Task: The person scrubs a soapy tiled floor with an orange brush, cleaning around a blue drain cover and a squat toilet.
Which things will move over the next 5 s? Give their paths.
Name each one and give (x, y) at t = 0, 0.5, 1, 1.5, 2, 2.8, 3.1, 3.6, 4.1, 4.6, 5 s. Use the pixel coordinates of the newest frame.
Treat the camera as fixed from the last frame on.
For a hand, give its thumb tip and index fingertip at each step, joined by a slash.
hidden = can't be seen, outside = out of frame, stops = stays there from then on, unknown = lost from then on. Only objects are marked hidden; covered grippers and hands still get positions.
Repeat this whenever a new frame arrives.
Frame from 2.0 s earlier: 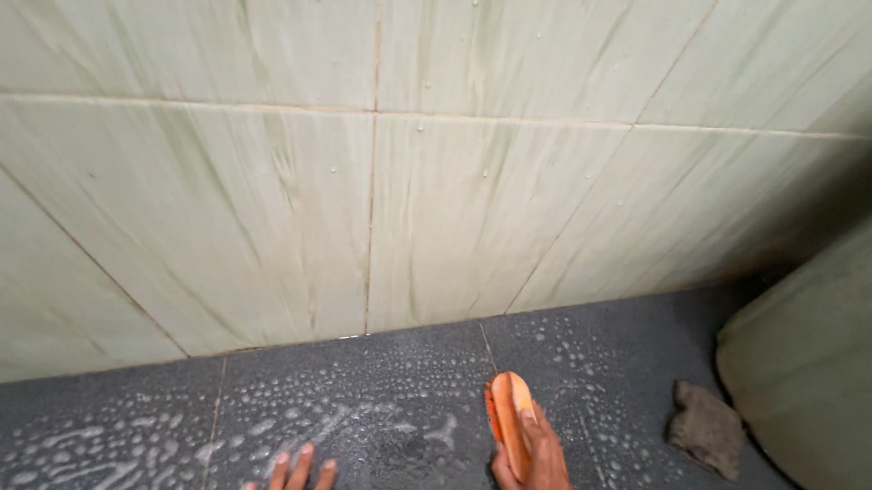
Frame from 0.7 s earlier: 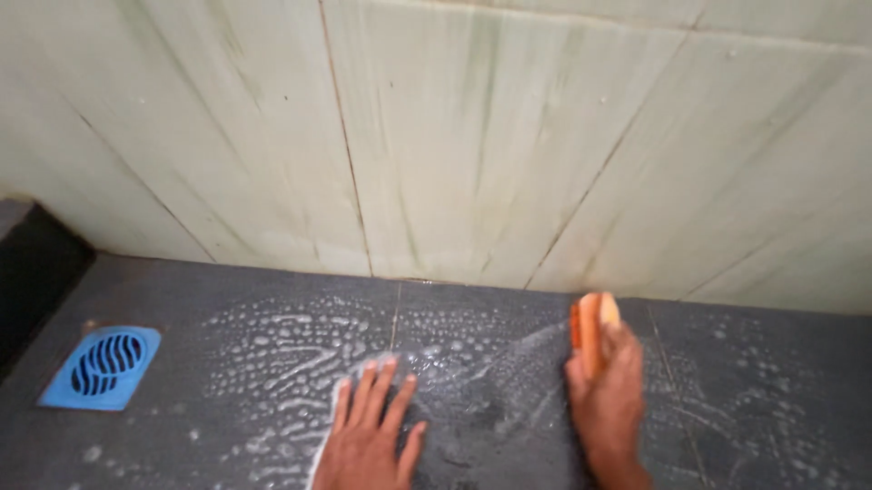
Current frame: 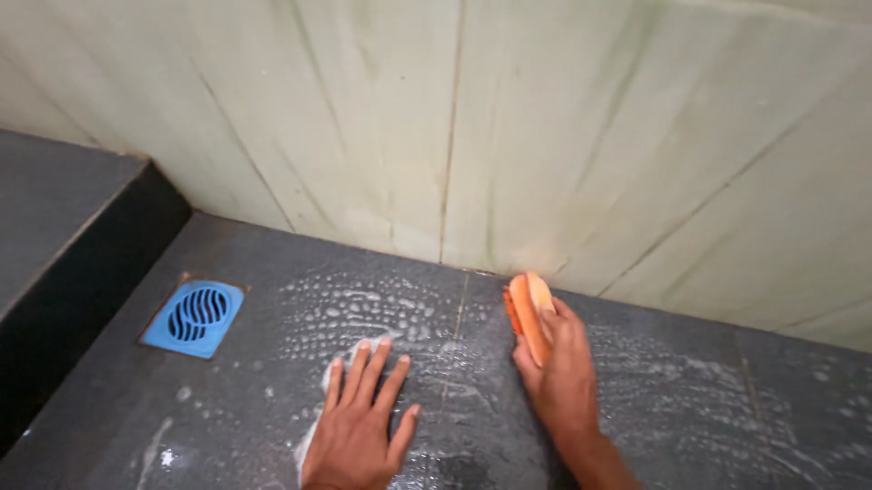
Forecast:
orange scrub brush: (530, 317) (429, 392) (441, 299) (329, 325) (309, 269) (238, 237) (256, 239) (216, 241) (210, 232) (281, 274) (216, 262)
left hand: (413, 410)/(400, 357) (357, 419)/(342, 370) (302, 402)/(282, 356) (282, 370)/(261, 330) (236, 357)/(204, 321) (219, 362)/(193, 323) (224, 350)/(176, 315) (237, 344)/(181, 309) (239, 350)/(193, 320) (229, 374)/(179, 347) (226, 370)/(178, 337)
right hand: (509, 356)/(526, 309) (476, 350)/(493, 306) (430, 339)/(431, 286) (351, 335)/(348, 284) (315, 299)/(313, 255) (245, 264)/(243, 221) (254, 270)/(259, 235) (223, 262)/(220, 221) (225, 267)/(222, 225) (284, 292)/(288, 253) (230, 284)/(226, 242)

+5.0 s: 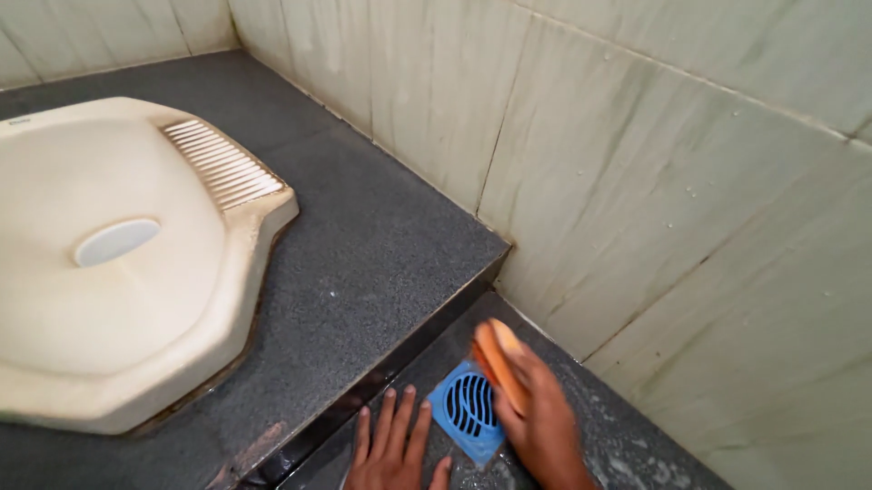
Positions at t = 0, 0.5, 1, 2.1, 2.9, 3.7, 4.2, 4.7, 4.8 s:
orange scrub brush: (500, 365) (511, 382) (519, 391) (490, 414) (489, 388) (461, 422) (485, 389) (486, 386) (515, 405)
left hand: (443, 462)/(418, 405) (448, 453)/(414, 394) (439, 433)/(403, 379) (417, 459)/(401, 407) (410, 454)/(398, 405) (409, 451)/(397, 401) (410, 451)/(399, 401) (412, 454)/(406, 407) (414, 456)/(412, 411)
right hand: (502, 393)/(521, 354) (512, 408)/(534, 368) (513, 419)/(543, 382) (488, 439)/(503, 389) (482, 434)/(479, 371) (477, 456)/(477, 394) (487, 435)/(488, 378) (497, 425)/(497, 366) (516, 444)/(522, 385)

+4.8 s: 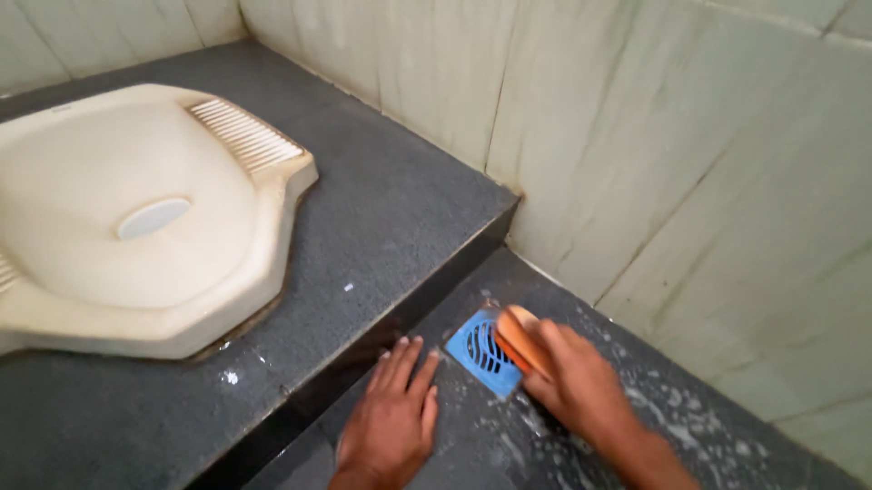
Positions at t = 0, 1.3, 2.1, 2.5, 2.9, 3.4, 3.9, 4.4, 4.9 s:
orange scrub brush: (526, 343) (532, 386) (471, 374) (492, 388) (491, 354) (504, 388) (485, 334) (466, 351) (492, 325)
right hand: (529, 378)/(532, 325) (544, 431)/(533, 357) (484, 416)/(484, 352) (509, 431)/(507, 362) (513, 396)/(506, 334) (517, 418)/(502, 351) (499, 381)/(491, 320) (488, 382)/(477, 314) (500, 373)/(490, 309)

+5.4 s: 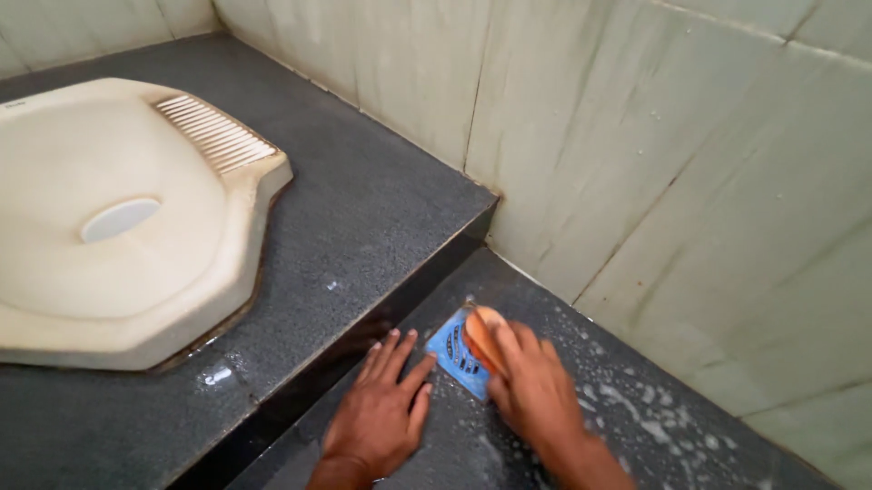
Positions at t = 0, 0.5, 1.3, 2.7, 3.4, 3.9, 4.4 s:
orange scrub brush: (488, 342) (526, 390) (514, 394) (490, 389) (472, 369) (464, 347) (455, 359)
left hand: (429, 391)/(430, 356) (430, 395)/(433, 358) (433, 393)/(435, 358) (406, 410)/(404, 371) (405, 420)/(399, 380) (398, 420)/(390, 383) (196, 486)/(254, 393)
right hand: (501, 387)/(498, 326) (530, 415)/(528, 353) (535, 436)/(519, 371) (490, 425)/(498, 360) (474, 404)/(485, 357) (457, 379)/(472, 334) (441, 391)/(461, 344)

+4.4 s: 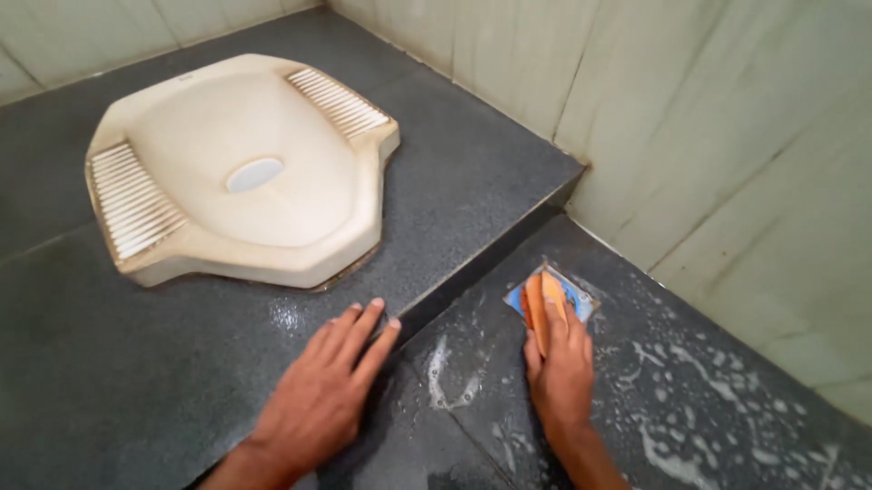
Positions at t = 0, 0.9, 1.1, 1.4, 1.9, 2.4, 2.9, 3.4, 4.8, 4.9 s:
orange scrub brush: (545, 312) (466, 351) (373, 450) (450, 393) (361, 451) outside outside (388, 484) outside outside
left hand: (353, 379)/(395, 315) (327, 400)/(356, 337) (311, 410)/(329, 344) (284, 441)/(300, 371) (274, 441)/(287, 369) (266, 443)/(284, 376) (244, 459)/(264, 390) (231, 478)/(248, 408) (261, 468)/(276, 398) (264, 465)/(279, 395)
right hand: (530, 338)/(553, 299) (453, 398)/(458, 350) (395, 471)/(399, 423) (438, 434)/(454, 380) (359, 488)/(371, 441) outside outside outside/(397, 473) outside outside

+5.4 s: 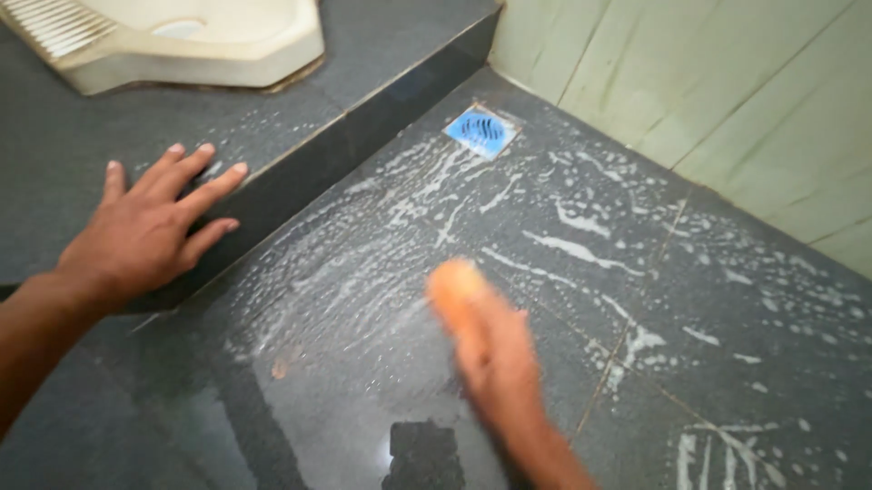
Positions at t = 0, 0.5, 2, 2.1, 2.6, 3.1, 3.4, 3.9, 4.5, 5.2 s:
orange scrub brush: (463, 306) (450, 300) (84, 449) (173, 348) (323, 300) (446, 295) (478, 316) (589, 329) (467, 431) (484, 273)
left hand: (229, 230)/(236, 171) (222, 226)/(232, 170) (208, 229)/(220, 171) (209, 229)/(221, 170) (214, 223)/(225, 166) (216, 226)/(230, 167) (331, 317)/(362, 276) (410, 322)/(406, 279) (405, 320)/(399, 277) (349, 307)/(341, 270)
right hand: (460, 337)/(467, 295) (438, 336)/(446, 297) (199, 367)/(180, 336) (208, 355)/(188, 314) (310, 342)/(293, 312) (431, 339)/(443, 299) (473, 358)/(466, 321) (571, 364)/(593, 344) (558, 354)/(576, 325) (474, 307)/(479, 273)

